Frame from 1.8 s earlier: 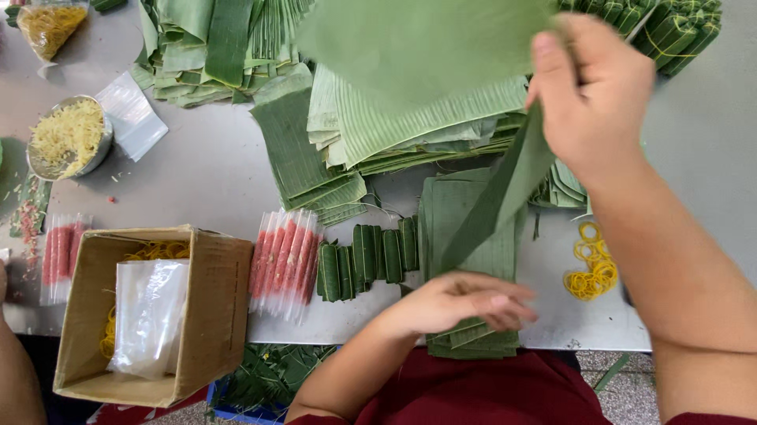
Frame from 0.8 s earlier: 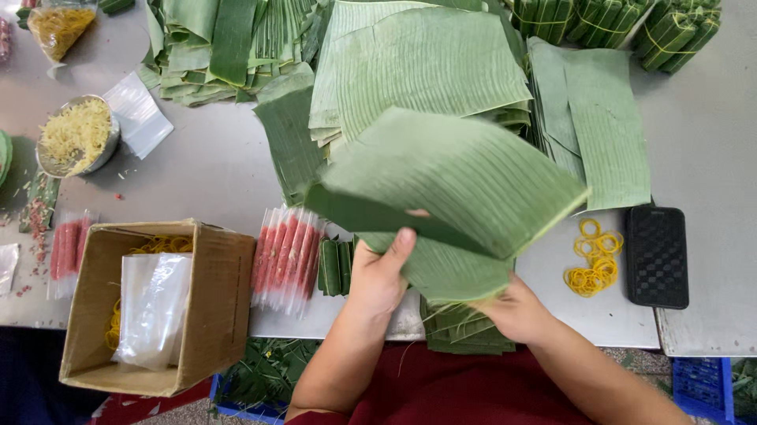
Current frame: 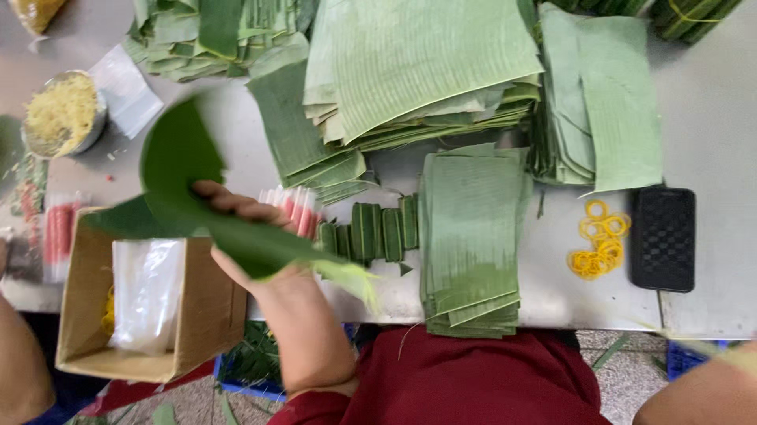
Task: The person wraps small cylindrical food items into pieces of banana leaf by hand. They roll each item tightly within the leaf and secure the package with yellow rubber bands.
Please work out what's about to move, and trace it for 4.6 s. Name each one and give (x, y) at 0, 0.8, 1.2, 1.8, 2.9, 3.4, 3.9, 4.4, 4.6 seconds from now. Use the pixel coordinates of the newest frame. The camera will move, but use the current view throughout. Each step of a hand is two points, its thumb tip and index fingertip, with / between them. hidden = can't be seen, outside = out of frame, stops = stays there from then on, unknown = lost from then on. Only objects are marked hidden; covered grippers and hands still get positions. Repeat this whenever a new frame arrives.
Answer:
large banana leaf piece: (225, 213) (423, 217) (355, 170) (485, 228) (500, 246) (476, 284) (486, 299) (465, 275) (473, 282)
pink meat stick in plastic: hidden hidden hidden hidden hidden hidden hidden (278, 232) (324, 224)
left hand: (270, 200)/(271, 182) (456, 251)/(459, 227) (361, 173)/(374, 164) (492, 241)/(501, 231) (493, 290)/(502, 282) (481, 273)/(497, 269) (455, 295)/(452, 282) (283, 234)/(265, 228) (341, 232)/(334, 214)
right hand: (659, 288)/(648, 302) (502, 273)/(481, 272) (623, 368)/(631, 367) (549, 286)/(564, 257) (512, 241)/(521, 214) (507, 325)/(478, 311) (504, 282)/(495, 265) (464, 294)/(446, 274) (456, 301)/(453, 257)

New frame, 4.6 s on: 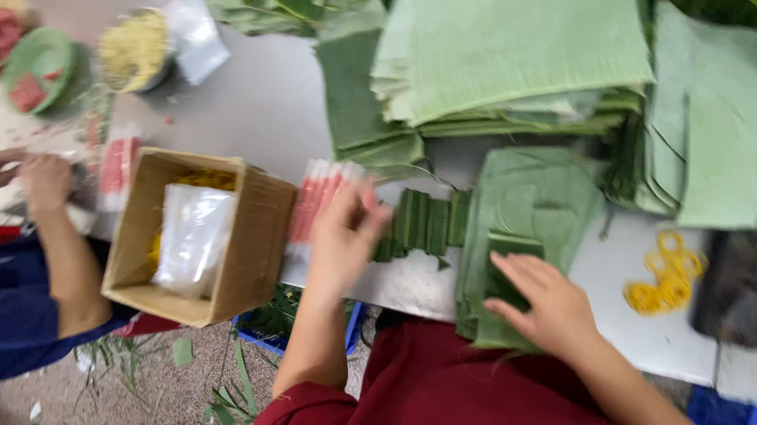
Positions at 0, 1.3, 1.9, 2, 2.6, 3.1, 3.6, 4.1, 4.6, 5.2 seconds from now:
large banana leaf piece: (515, 283) (520, 293) (520, 269) (511, 278) (516, 277) hidden hidden hidden hidden hidden
trimmed banana leaf sheet: (532, 213) (532, 213) (532, 213) (532, 213) (546, 242) (542, 236) (543, 220) (531, 218) (552, 294) (560, 286)
pink meat stick in plastic: (367, 198) hidden (492, 239) hidden hidden hidden hidden hidden hidden hidden
left hand: (383, 210)/(378, 189) (516, 273)/(518, 259) (506, 345)/(509, 329) (500, 341)/(510, 327) (509, 271)/(507, 256) (510, 269)/(506, 254) (511, 237)/(509, 222) (504, 234)/(505, 204) (531, 301)/(537, 269) (523, 314)/(531, 235)
right hand: (492, 299)/(497, 253) (532, 282)/(531, 260) (519, 269)/(519, 246) (517, 287)/(516, 265) (524, 305)/(528, 277) (523, 278)/(525, 261) (524, 248)/(527, 227) (529, 241)/(527, 210) (541, 273)/(523, 228) (523, 325)/(536, 249)

